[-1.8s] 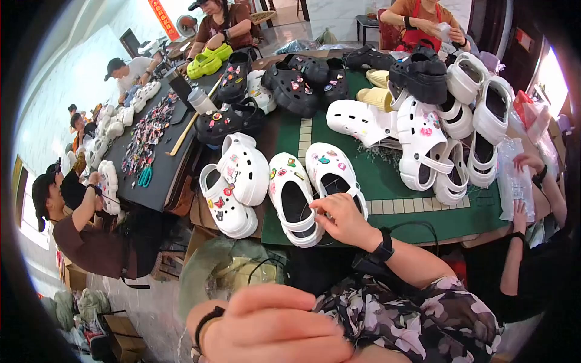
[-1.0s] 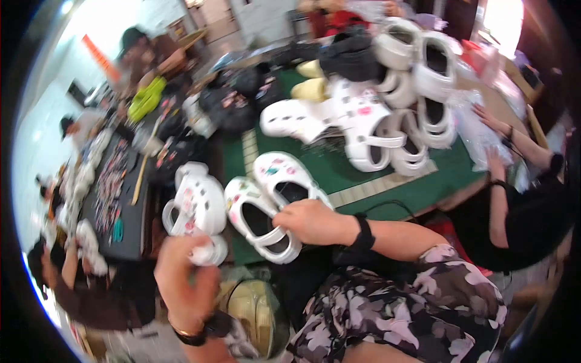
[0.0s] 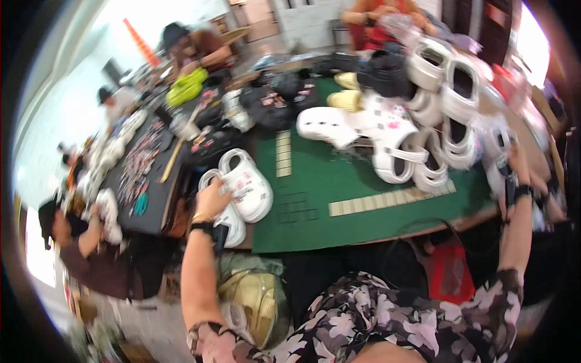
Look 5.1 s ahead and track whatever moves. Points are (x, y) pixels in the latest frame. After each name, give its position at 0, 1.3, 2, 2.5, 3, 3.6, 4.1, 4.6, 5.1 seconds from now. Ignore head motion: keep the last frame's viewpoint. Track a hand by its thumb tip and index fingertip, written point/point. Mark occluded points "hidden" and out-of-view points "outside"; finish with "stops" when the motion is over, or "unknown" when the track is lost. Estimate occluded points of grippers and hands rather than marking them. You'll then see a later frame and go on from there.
pair of white clogs with pink and green charms: (497, 154) (517, 148) stops
pair of white clogs with red, black and yellow charms: (236, 195) (292, 198) stops
thin clear plastic loop fastener: hidden hidden hidden hidden (345, 207) (332, 242) (322, 243) (317, 255) (279, 229)
left hand: (230, 193)/(221, 183) (303, 247)/(296, 231) (303, 224)/(297, 209) (305, 218)/(305, 202) (308, 217)/(302, 206) (333, 248)/(338, 235) (333, 251)/(330, 248) (270, 248)/(265, 236) (260, 228)/(263, 223)
right hand: (509, 150)/(509, 145) (341, 224)/(332, 214) (334, 192)/(335, 183) (356, 160)/(355, 159) (351, 217)/(349, 215) (337, 244)/(337, 242) (327, 246)/(326, 243) (329, 259)/(328, 263) (297, 238)/(294, 247)

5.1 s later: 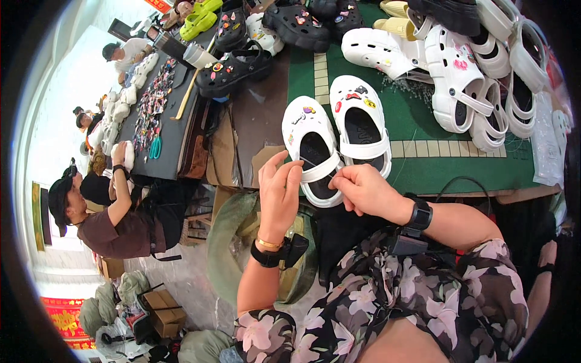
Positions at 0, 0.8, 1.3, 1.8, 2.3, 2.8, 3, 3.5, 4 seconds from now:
thin clear plastic loop fastener: (318, 171) (363, 196) (355, 143) (358, 139) (365, 141) (358, 126) (358, 133) (350, 142) (349, 143)
left hand: (294, 169)/(298, 163) (274, 127)/(287, 131) (349, 133)/(347, 138) (349, 134)/(347, 136) (359, 137)/(354, 140) (359, 137)/(353, 138) (351, 137)/(348, 139) (343, 142)/(344, 144) (343, 144)/(347, 149)
right hand: (339, 183)/(334, 193) (392, 198)/(387, 191) (353, 191)/(349, 185) (362, 184)/(356, 177) (366, 182)/(363, 175) (367, 129)/(362, 129) (370, 128)/(364, 127) (362, 145)/(361, 141) (360, 147)/(359, 144)

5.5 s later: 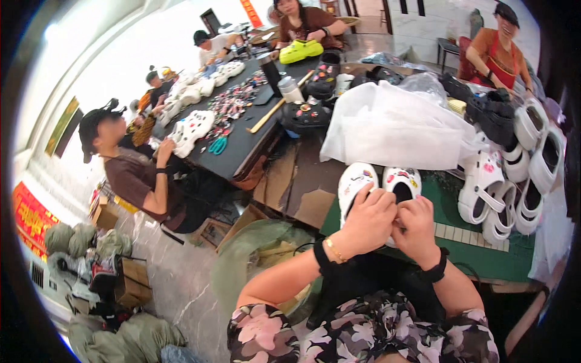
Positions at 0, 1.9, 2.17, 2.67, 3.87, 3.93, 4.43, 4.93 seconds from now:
pair of white clogs with red, black and yellow charms: (379, 195) (379, 195) (379, 195) (379, 195) (379, 195) (379, 195) (384, 203) (530, 188)
pair of white clogs with blue charms: (191, 132) (191, 132) (191, 132) (191, 132) (296, 157) (296, 156) (288, 179) (330, 176)
bundle of translucent white bags: (395, 127) (392, 85) (526, 76) hidden (559, 217) stops
left hand: (390, 220)/(391, 213) (317, 175)/(312, 155) (299, 194)/(295, 180) (327, 211)/(324, 198) (278, 163)/(282, 152) (279, 161)/(281, 152) (281, 178)/(275, 176) (321, 175)/(310, 176)
right hand: (397, 223)/(398, 218) (445, 98)/(451, 94) unknown

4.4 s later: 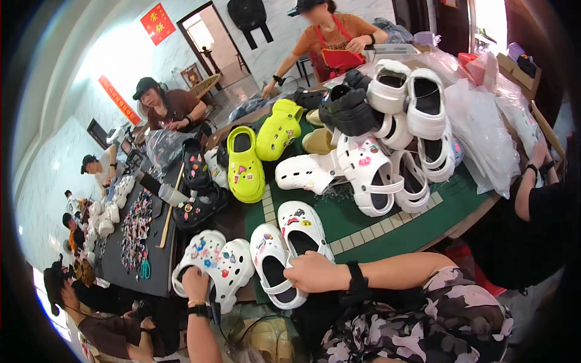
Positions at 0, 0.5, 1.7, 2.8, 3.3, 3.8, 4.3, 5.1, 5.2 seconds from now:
pair of white clogs with red, black and yellow charms: (290, 252) (412, 157) hidden hidden hidden hidden hidden hidden hidden
pair of white clogs with blue charms: (215, 268) (254, 251) (281, 250) (273, 266) (275, 268) (280, 265) (283, 261) (288, 257) (288, 256)
left hand: (204, 274)/(199, 276) (227, 259)/(220, 264) (263, 284)/(249, 269) (299, 274)/(290, 259) (318, 273)/(311, 263) (316, 261)/(304, 256) stops
right hand: (294, 287)/(293, 277) (452, 108)/(451, 97) (456, 143)/(452, 130) (325, 220)/(319, 212) (351, 192)/(350, 190) (347, 187)/(345, 186) (344, 182)/(342, 181) (341, 223)/(339, 222) (343, 228)/(339, 227)

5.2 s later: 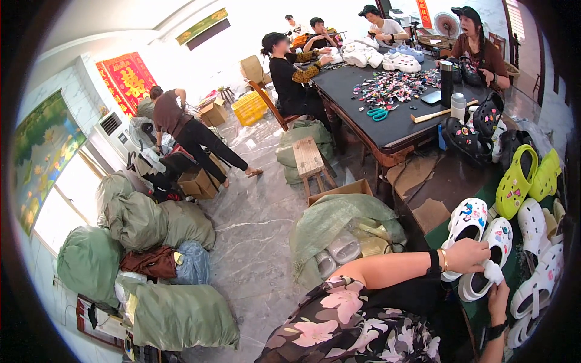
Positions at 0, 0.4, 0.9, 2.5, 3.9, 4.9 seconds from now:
thin clear plastic loop fastener: hidden hidden (500, 276) (458, 280) (460, 266) (467, 271)
left hand: (477, 272)/(482, 259) (479, 277)/(490, 262) (487, 288)/(493, 279) (452, 274)/(455, 270) (459, 249)/(461, 254) (489, 237)/(490, 241)
right hand: (494, 283)/(494, 280) (488, 295)/(487, 299) (499, 280)/(502, 273) (492, 309)/(499, 297) (456, 278)/(455, 280) (447, 297)/(451, 298)

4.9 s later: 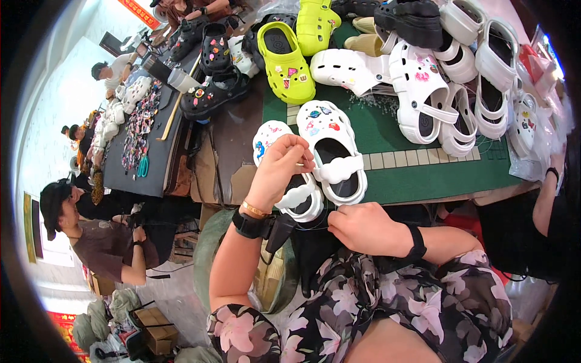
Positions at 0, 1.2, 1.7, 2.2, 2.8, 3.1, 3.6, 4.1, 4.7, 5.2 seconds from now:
thin clear plastic loop fastener: (320, 195) (328, 150) (316, 155) (309, 160) (309, 165) (308, 164) (308, 166) (315, 173) (314, 181) (311, 191)
left hand: (301, 146)/(307, 147) (323, 151)/(325, 149) (296, 157)/(299, 142) (304, 166)/(304, 157) (301, 166)/(302, 162) (301, 168)/(300, 163) (304, 170)/(302, 166) (312, 177)/(310, 175) (311, 181)/(308, 179) (270, 172)/(260, 160)
right hand: (334, 230)/(339, 224) (324, 155)/(321, 141) (328, 154)/(325, 150) (319, 164)/(319, 159) (317, 167)/(320, 165) (317, 168)/(320, 166) (317, 169)/(321, 167) (321, 173)/(324, 171) (320, 181)/(321, 176) (329, 183)/(328, 158)

